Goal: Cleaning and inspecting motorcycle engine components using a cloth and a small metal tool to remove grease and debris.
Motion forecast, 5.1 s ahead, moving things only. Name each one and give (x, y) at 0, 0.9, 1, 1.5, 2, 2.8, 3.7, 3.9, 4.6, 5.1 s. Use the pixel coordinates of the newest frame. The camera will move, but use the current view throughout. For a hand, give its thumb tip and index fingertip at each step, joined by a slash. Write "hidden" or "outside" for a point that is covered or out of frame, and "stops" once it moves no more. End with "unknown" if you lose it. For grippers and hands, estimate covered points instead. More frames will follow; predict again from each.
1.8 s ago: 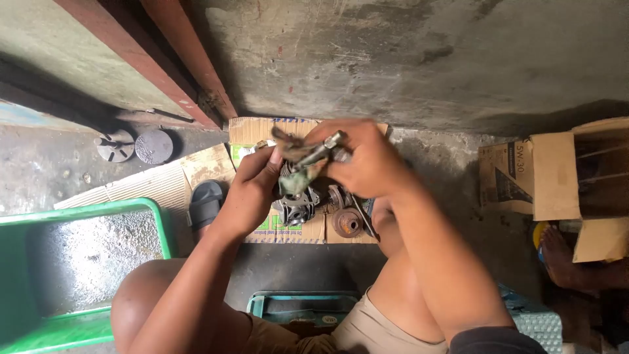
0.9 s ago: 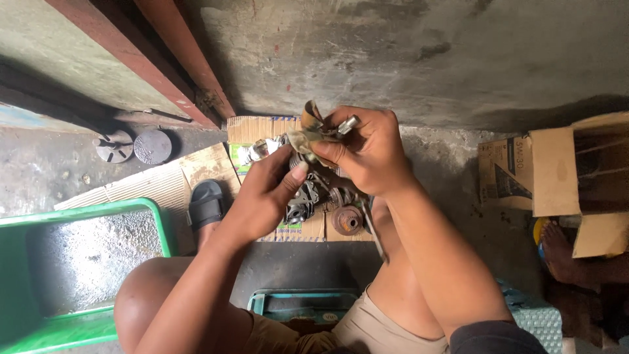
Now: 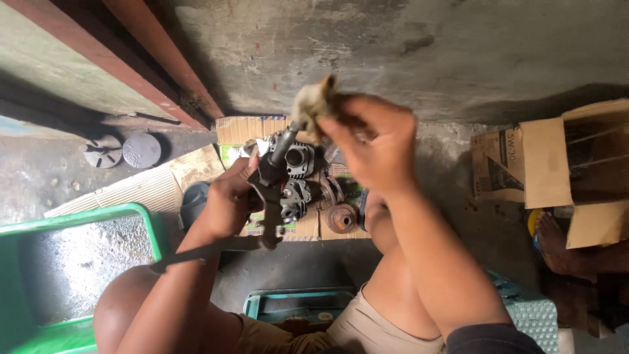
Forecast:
metal gear shift shaft with spring and lever arm: (271, 171) (288, 161) (290, 158) (281, 152) (276, 147) (275, 150) (261, 151) (252, 141) (267, 144) (280, 156)
dirty greenish-brown cloth rag: (314, 104) (294, 105) (284, 108) (281, 100) (258, 128) (305, 81) (274, 120) (266, 122) (267, 126) (287, 139)
left hand: (259, 152)/(271, 191) (286, 162)/(291, 163) (277, 153)/(292, 160) (263, 154)/(281, 150) (258, 149)/(272, 143) (263, 152)/(277, 149) (250, 151)/(266, 152) (244, 144)/(258, 142) (257, 154)/(272, 153) (267, 156)/(285, 161)
right hand: (314, 119)/(321, 117) (312, 109)/(308, 104) (303, 110)/(298, 106) (303, 104)/(299, 104) (282, 126)/(271, 125) (325, 91)/(319, 81) (267, 152)/(283, 148) (273, 149)/(274, 141) (274, 135)/(274, 142) (294, 122)/(293, 129)

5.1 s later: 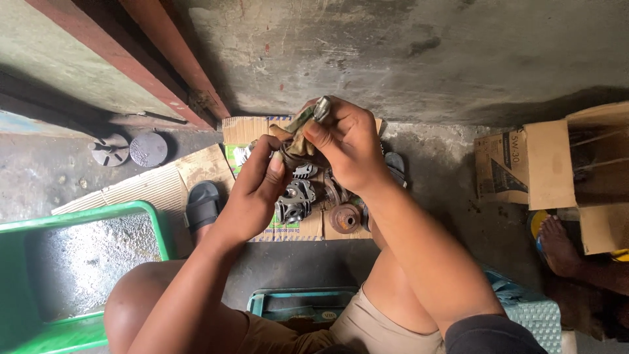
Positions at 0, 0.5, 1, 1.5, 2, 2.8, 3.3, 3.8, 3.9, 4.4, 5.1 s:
metal gear shift shaft with spring and lever arm: (290, 154) (298, 164) (296, 160) (282, 152) (287, 150) (259, 140) (248, 137) (240, 135) (231, 134) (238, 133) (211, 127)
dirty greenish-brown cloth rag: (297, 138) (315, 151) (325, 142) (370, 101) (367, 117) (313, 144) (295, 128) (270, 133) (266, 131) (277, 133) (262, 140)
left hand: (277, 154)/(294, 159) (277, 158)/(293, 170) (279, 156)/(295, 164) (274, 152)/(277, 165) (280, 154)/(279, 161) (294, 146)/(265, 139) (293, 149)/(259, 133) (277, 141)/(247, 133) (269, 138)/(237, 131) (275, 146)/(244, 132) (254, 134)/(217, 126)
right hand: (304, 121)/(303, 128) (310, 152)/(321, 150) (330, 130)/(343, 132) (387, 89)/(387, 87) (391, 83)/(388, 84) (326, 134)/(327, 106) (321, 115)/(337, 109) (286, 151)/(288, 147) (290, 148)/(285, 149) (304, 141)/(301, 112) (297, 165)/(300, 171)

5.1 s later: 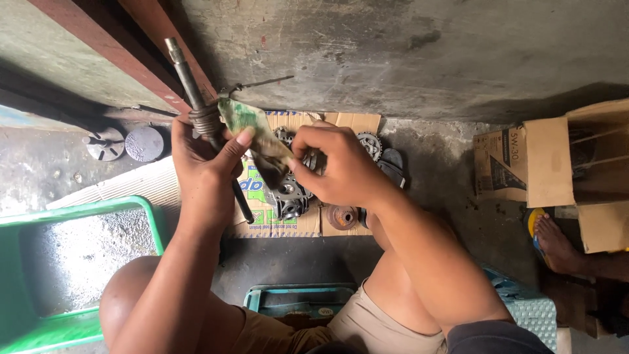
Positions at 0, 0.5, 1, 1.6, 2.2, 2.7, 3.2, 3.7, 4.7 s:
metal gear shift shaft with spring and lever arm: (205, 121) (211, 122) (216, 126) (263, 140) (220, 130) (220, 129) (281, 142) (282, 146) (325, 154)
dirty greenish-brown cloth rag: (258, 136) (253, 127) (283, 156) (309, 129) (291, 136) (299, 146) (314, 123) (299, 154) (349, 144)
left hand: (249, 129)/(212, 120) (257, 133)/(216, 123) (260, 134)/(218, 119) (303, 167)/(274, 144) (269, 138)/(222, 121) (256, 129)/(221, 120) (260, 151)/(277, 145) (271, 157)/(282, 153) (307, 164)/(316, 171)
right hand: (293, 161)/(296, 167) (294, 167)/(287, 144) (292, 155)/(292, 157) (341, 114)/(328, 110) (292, 143)/(302, 96) (312, 137)/(315, 145) (322, 118)/(317, 123) (289, 156)/(288, 131) (356, 102)/(343, 133)

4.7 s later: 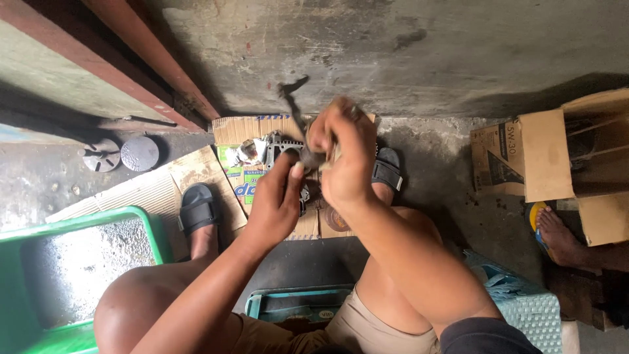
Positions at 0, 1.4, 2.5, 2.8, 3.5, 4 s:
metal gear shift shaft with spring and lever arm: (312, 158) (316, 161) (320, 168) (312, 185) (319, 174) (324, 168)
dirty greenish-brown cloth rag: (332, 148) (337, 152) (332, 151) (326, 165) (329, 150) (335, 146)
left hand: (295, 169)/(305, 175) (311, 169)/(304, 164) (304, 176)/(311, 182) (301, 184)/(301, 211) (307, 175)/(319, 184) (312, 178)/(327, 172)
right hand: (336, 105)/(326, 137) (356, 107)/(361, 161) (342, 111)/(360, 152) (325, 133)/(357, 166) (337, 117)/(352, 159) (343, 106)/(356, 145)

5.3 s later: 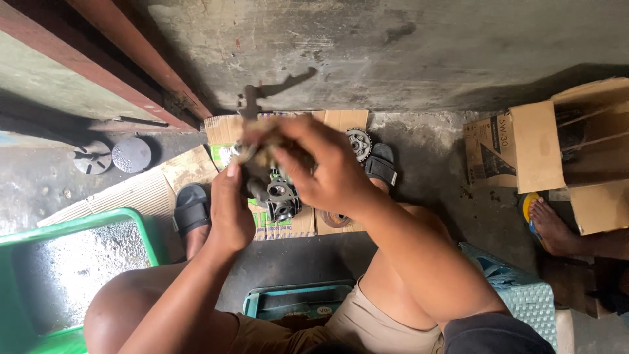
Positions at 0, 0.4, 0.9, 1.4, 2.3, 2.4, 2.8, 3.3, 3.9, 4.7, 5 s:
metal gear shift shaft with spring and lever arm: (255, 169) (274, 180) (267, 184) (262, 181) (236, 165) (236, 166) (270, 162) (285, 181) (283, 194) (276, 190) (290, 183)
dirty greenish-brown cloth rag: (263, 138) (268, 149) (304, 98) (270, 134) (339, 90) (337, 86) (334, 79) (318, 95) (278, 147) (300, 109) (292, 115)
left hand: (232, 168)/(266, 179) (253, 175)/(272, 194) (247, 172)/(266, 210) (242, 168)/(266, 196) (223, 157)/(243, 174) (221, 152)/(242, 170) (260, 174)/(267, 159) (277, 160)/(307, 179) (260, 166)/(295, 168) (253, 163)/(285, 161) (273, 147)/(295, 139)
right hand: (277, 146)/(267, 129) (266, 152)/(285, 102) (311, 110)/(308, 109) (274, 140)/(275, 150) (344, 82)/(336, 92) (342, 82)/(333, 92) (342, 85)/(342, 97) (310, 99)/(316, 104) (279, 147)/(283, 139) (310, 116)/(307, 114) (298, 128)/(297, 127)

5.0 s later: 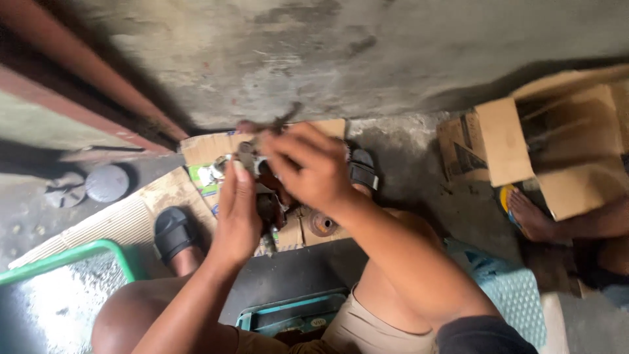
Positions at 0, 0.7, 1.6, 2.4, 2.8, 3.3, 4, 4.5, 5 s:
metal gear shift shaft with spring and lever arm: (263, 200) (278, 190) (270, 189) (257, 193) (247, 193) (256, 192) (255, 188) (245, 185) (252, 182)
dirty greenish-brown cloth rag: (258, 133) (309, 100) (300, 104) (309, 106) (283, 133) (300, 123) (280, 104) (238, 141) (240, 133)
left hand: (241, 166)/(266, 155) (257, 152)/(275, 134) (247, 158)/(268, 143) (235, 158)/(258, 146) (222, 162)/(245, 150) (232, 159)/(255, 147) (230, 152)/(249, 144) (217, 152)/(235, 145) (218, 156)/(237, 150)
right hand: (265, 145)/(263, 144) (326, 93)/(323, 92) (313, 105)/(315, 114) (324, 86)/(320, 97) (302, 110)/(289, 130) (294, 105)/(295, 120) (288, 123)/(282, 115) (249, 152)/(242, 144) (253, 148)/(244, 139)

